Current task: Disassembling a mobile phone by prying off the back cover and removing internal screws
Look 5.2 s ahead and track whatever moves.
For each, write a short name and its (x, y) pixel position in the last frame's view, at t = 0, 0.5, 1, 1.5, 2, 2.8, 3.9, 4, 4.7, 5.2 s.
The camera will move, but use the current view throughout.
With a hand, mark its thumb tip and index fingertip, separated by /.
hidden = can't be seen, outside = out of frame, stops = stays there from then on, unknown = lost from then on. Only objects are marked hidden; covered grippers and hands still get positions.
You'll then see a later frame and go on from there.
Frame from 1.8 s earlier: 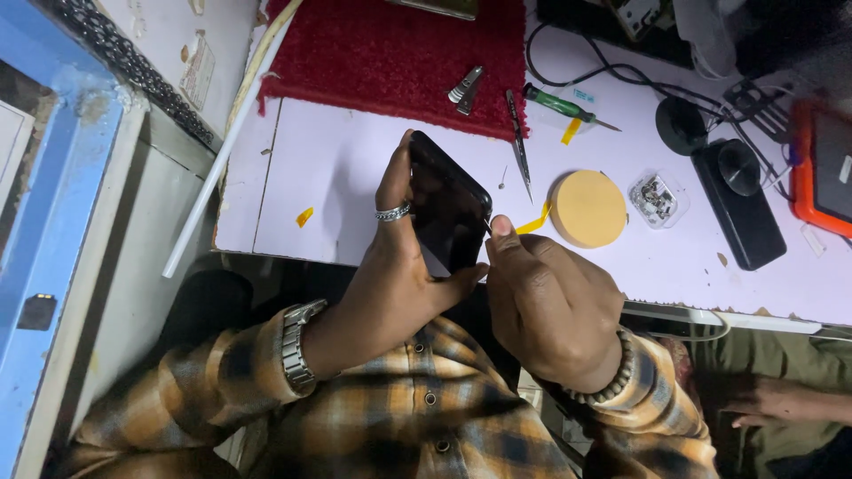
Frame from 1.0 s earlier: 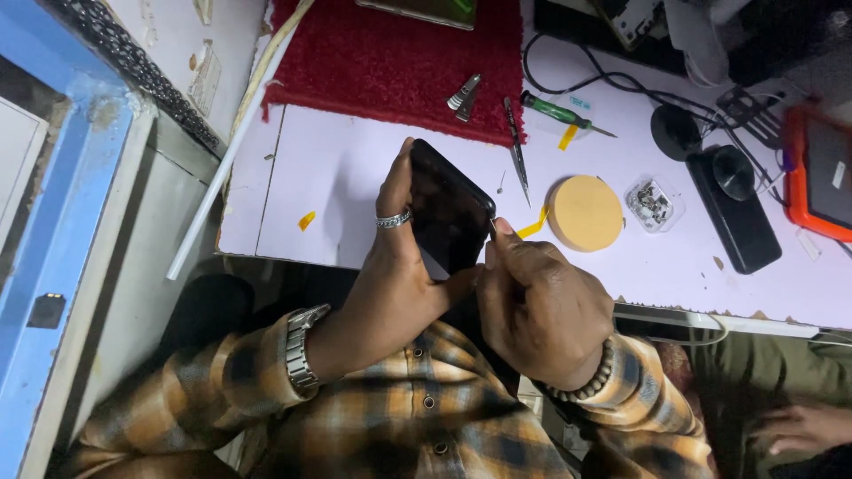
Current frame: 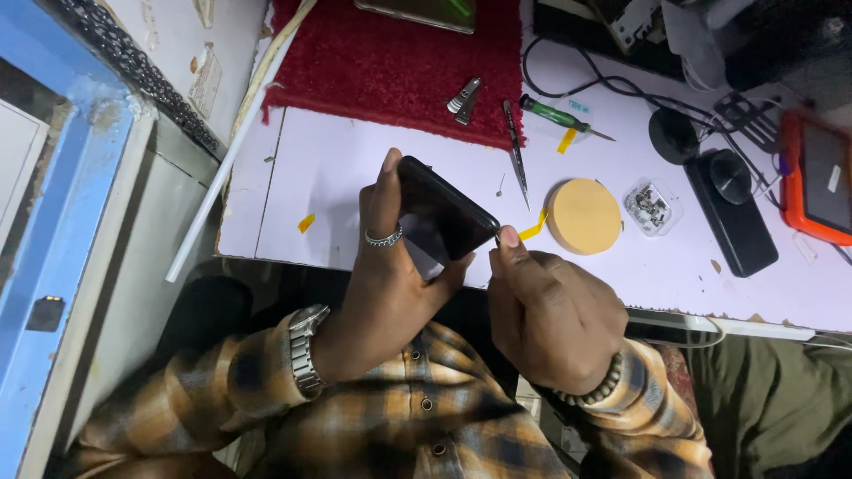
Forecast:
phone body with screen and yellow-edged battery: (443, 217) (440, 212) (432, 167) (425, 165) (429, 173) (432, 175) (459, 187) (461, 189) (468, 199) (447, 185)
black phone back cover: (450, 208) (446, 203) (437, 167) (429, 165) (433, 172) (437, 175) (462, 186) (465, 188) (473, 199) (453, 185)
small steel scalpel blade: (498, 238) (496, 231) (503, 176) (504, 188) (505, 203) stops
left hand: (469, 251)/(390, 160) (459, 243)/(391, 152) (469, 247)/(383, 96) (448, 213)/(390, 97) (452, 230)/(393, 105) (457, 248)/(393, 99) (477, 270)/(425, 110) (479, 273)/(430, 110) (479, 289)/(441, 114) (468, 276)/(417, 113)
right hand: (503, 246)/(504, 243) (514, 234)/(510, 227) (532, 203)/(518, 186) (475, 268)/(466, 201) (469, 266)/(459, 209) (479, 269)/(467, 213) (476, 274)/(471, 187) (478, 276)/(475, 186) (466, 293)/(484, 200) (487, 276)/(488, 223)

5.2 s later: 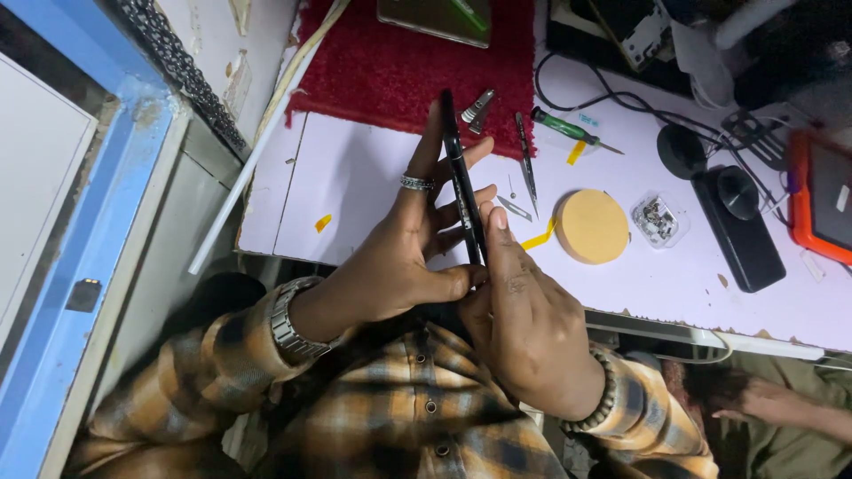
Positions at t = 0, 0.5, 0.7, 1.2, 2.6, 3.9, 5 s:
phone body with screen and yellow-edged battery: (461, 186) (433, 186) (421, 179) (458, 210) (463, 208) (461, 209) (512, 209)
black phone back cover: (466, 186) (444, 179) (425, 174) (458, 205) (450, 201) (419, 208) (417, 185)
left hand: (478, 275)/(434, 117) (453, 254)/(464, 141) (431, 244)/(430, 114) (434, 280)/(468, 182) (469, 224)/(451, 119) (423, 179)/(423, 107) (398, 141)/(419, 90)
right hand: (497, 275)/(499, 224) (463, 271)/(486, 225) (513, 242)/(558, 166) (529, 208)/(428, 215) (470, 262)/(461, 189) (479, 254)/(459, 188) (526, 258)/(511, 185)

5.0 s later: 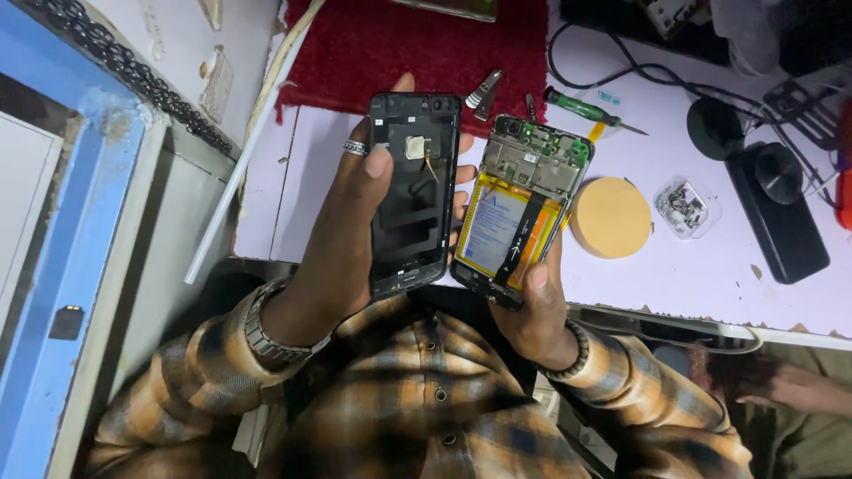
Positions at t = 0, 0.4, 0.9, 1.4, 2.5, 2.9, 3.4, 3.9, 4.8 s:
phone body with screen and yellow-edged battery: (520, 210) (515, 202) (504, 201) (509, 203) (494, 200) (483, 223) (478, 227) (482, 240) (454, 255)
black phone back cover: (411, 193) (407, 198) (394, 204) (404, 209) (391, 204) (384, 216) (364, 223) (376, 207) (400, 185)
left hand: (382, 153)/(414, 81) (369, 170)/(399, 85) (368, 177)/(395, 93) (368, 177)/(399, 105) (372, 159)/(387, 95) (379, 197)/(368, 137) (362, 204)/(340, 131) (364, 206)/(355, 136) (385, 213)/(395, 151)
right hand: (535, 269)/(521, 181) (515, 248)/(524, 184) (515, 242)/(502, 184) (490, 251)/(499, 190) (488, 246)/(494, 185) (502, 245)/(507, 194) (495, 251)/(500, 193) (475, 336)/(525, 197) (443, 345)/(511, 244)

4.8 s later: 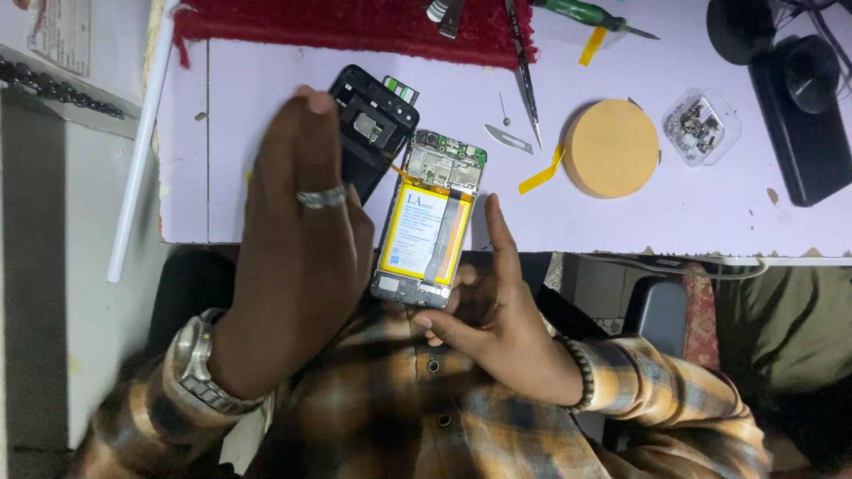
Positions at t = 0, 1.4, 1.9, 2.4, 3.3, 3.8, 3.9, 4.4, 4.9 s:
phone body with screen and yellow-edged battery: (429, 220) (371, 224) (361, 211) stops
black phone back cover: (349, 144) (319, 143) (320, 122) stops
green-handled screwdriver: (584, 13) (584, 13) (584, 13) (555, 6) (405, 2) (423, 60) (419, 59) (457, 101) (422, 105)
left hand: (336, 181)/(320, 105) (343, 277)/(355, 270) (421, 289)/(394, 241) (430, 272)/(404, 232) (423, 244)/(423, 227) (421, 244)/(423, 227) (419, 243)/(423, 229) (424, 242)/(425, 226) (427, 241)/(425, 226)
right hand: (423, 323)/(494, 201) (481, 318)/(473, 268) unknown

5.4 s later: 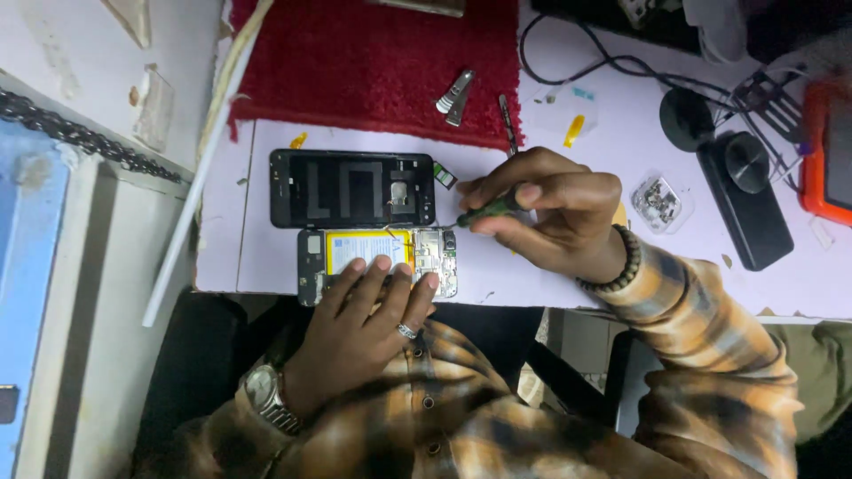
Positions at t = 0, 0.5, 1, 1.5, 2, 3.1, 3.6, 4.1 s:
phone body with screen and yellow-edged battery: (377, 265) (377, 265) (377, 265) (377, 265) (377, 265) (398, 262) stops
black phone back cover: (353, 189) (353, 189) (353, 189) (353, 189) (353, 189) (386, 176) (378, 181) (378, 181)
green-handled screwdriver: (495, 208) (486, 217) (486, 205) (493, 207) (480, 206) (525, 200) (519, 196) (524, 205)
left hand: (435, 311)/(434, 277) outside/(84, 308) (76, 443)/outside (432, 238)/(429, 183) (413, 206)/(418, 189) (441, 315)/(396, 204) (444, 314)/(392, 204) (383, 207)/(386, 155)
right hand: (481, 233)/(528, 192) (481, 224)/(536, 182) (493, 214)/(552, 176) (488, 222)/(526, 178) (478, 252)/(503, 196) (530, 244)/(510, 198) (522, 223)/(504, 199) (502, 225)/(504, 195)

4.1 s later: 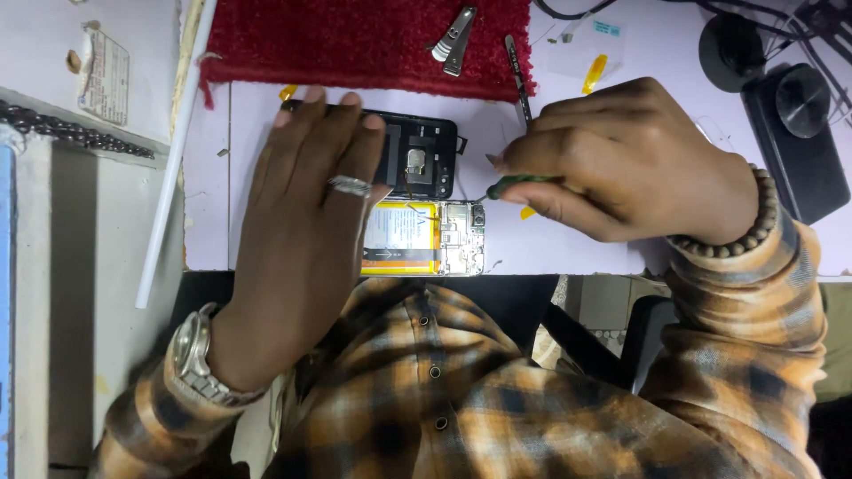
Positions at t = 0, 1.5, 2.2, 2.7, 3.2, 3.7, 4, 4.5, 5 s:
green-handled screwdriver: (522, 184) (521, 151) (548, 176) (525, 225) (512, 233) (497, 244) (500, 246) (507, 250) (485, 259)
left hand: (378, 180)/(375, 123) (412, 173)/(401, 164) (380, 160)/(376, 144) (376, 157)/(375, 133) (450, 268)/(457, 240) (449, 264)/(454, 239) (447, 267)/(441, 265) (454, 272)/(453, 233) (449, 272)/(449, 242)
right hand: (507, 198)/(510, 162) (525, 162)/(528, 120) (541, 176)/(545, 157) (522, 224)/(507, 207) (506, 235)/(495, 214) (527, 258)/(506, 240) (533, 271)/(497, 245) (493, 287)/(532, 268) (523, 292)/(501, 269)

